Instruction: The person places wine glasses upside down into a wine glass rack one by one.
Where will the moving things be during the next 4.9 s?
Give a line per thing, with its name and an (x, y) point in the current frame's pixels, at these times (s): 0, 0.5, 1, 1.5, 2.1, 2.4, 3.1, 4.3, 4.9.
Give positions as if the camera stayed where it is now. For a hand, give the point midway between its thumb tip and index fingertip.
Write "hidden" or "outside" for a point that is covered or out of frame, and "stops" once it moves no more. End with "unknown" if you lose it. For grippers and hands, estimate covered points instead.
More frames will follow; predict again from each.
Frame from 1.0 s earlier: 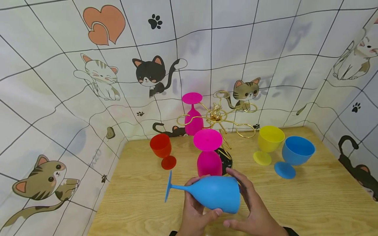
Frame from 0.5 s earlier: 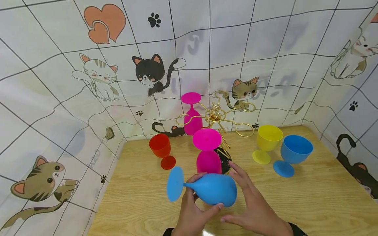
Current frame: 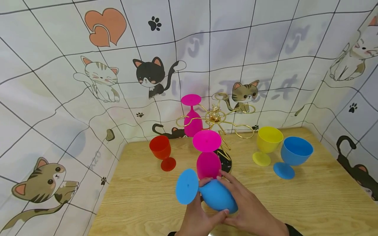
blue plastic wine glass: (213, 194) (216, 198) (221, 195) (249, 173) (273, 146) (269, 139) (255, 133) (241, 129) (241, 128)
left hand: (221, 193) (226, 197) (224, 196) (209, 190) (202, 186) stops
right hand: (220, 197) (220, 201) (224, 198) (247, 178) (274, 150) (272, 142) (257, 135) (242, 132) (243, 131)

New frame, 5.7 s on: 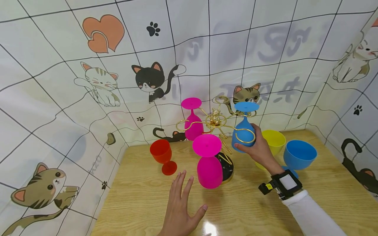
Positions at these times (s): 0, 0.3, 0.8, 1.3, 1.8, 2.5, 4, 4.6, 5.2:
right hand: (247, 134) (250, 134) (250, 138) (251, 140) (255, 141) (251, 168) (241, 197) stops

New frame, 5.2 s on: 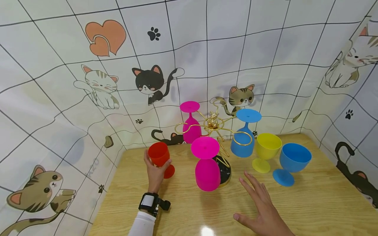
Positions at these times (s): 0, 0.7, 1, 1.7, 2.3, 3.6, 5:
red plastic wine glass: (161, 158) (158, 159) (158, 163) (164, 178) (187, 193) (223, 202) (224, 204)
left hand: (160, 154) (161, 155) (162, 159) (168, 176) (192, 188) (226, 200) (224, 202)
right hand: (239, 195) (242, 195) (244, 195) (245, 191) (242, 193) (225, 195) (226, 197)

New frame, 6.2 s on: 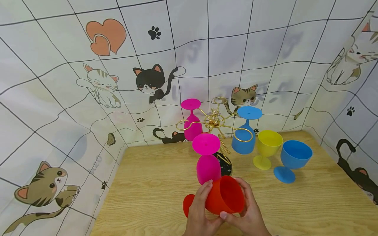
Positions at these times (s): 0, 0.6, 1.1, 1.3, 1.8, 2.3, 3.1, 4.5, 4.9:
red plastic wine glass: (219, 198) (216, 198) (214, 200) (215, 200) (218, 202) (218, 201) (227, 190) (212, 196) (209, 195)
left hand: (223, 198) (224, 199) (226, 203) (228, 205) (230, 207) (230, 210) (218, 213) (216, 191) (213, 190)
right hand: (229, 191) (230, 191) (226, 197) (224, 199) (225, 203) (224, 204) (235, 190) (222, 198) (221, 200)

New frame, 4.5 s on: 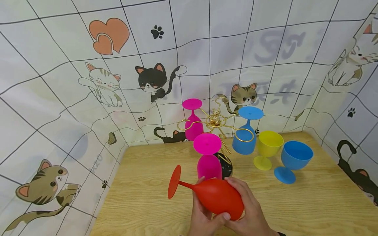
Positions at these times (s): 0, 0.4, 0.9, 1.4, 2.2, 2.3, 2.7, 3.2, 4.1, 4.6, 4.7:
red plastic wine glass: (213, 195) (210, 194) (210, 194) (220, 197) (226, 199) (227, 200) (225, 199) (213, 199) (173, 168) (169, 154) (169, 152)
left hand: (218, 191) (215, 190) (216, 190) (229, 198) (233, 204) (232, 204) (230, 203) (221, 199) (179, 168) (173, 154) (173, 152)
right hand: (224, 197) (223, 199) (226, 195) (222, 196) (223, 200) (223, 200) (221, 200) (227, 196) (234, 194) (237, 193) (237, 194)

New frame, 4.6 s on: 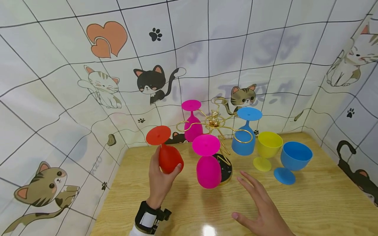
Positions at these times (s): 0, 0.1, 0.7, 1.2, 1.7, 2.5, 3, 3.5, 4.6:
red plastic wine glass: (168, 155) (168, 153) (172, 142) (178, 138) (182, 136) (189, 136) (190, 138) (186, 140) (184, 142)
left hand: (172, 155) (173, 153) (176, 143) (182, 139) (188, 137) (194, 139) (196, 141) (193, 141) (192, 144)
right hand: (236, 194) (237, 195) (240, 194) (243, 194) stops

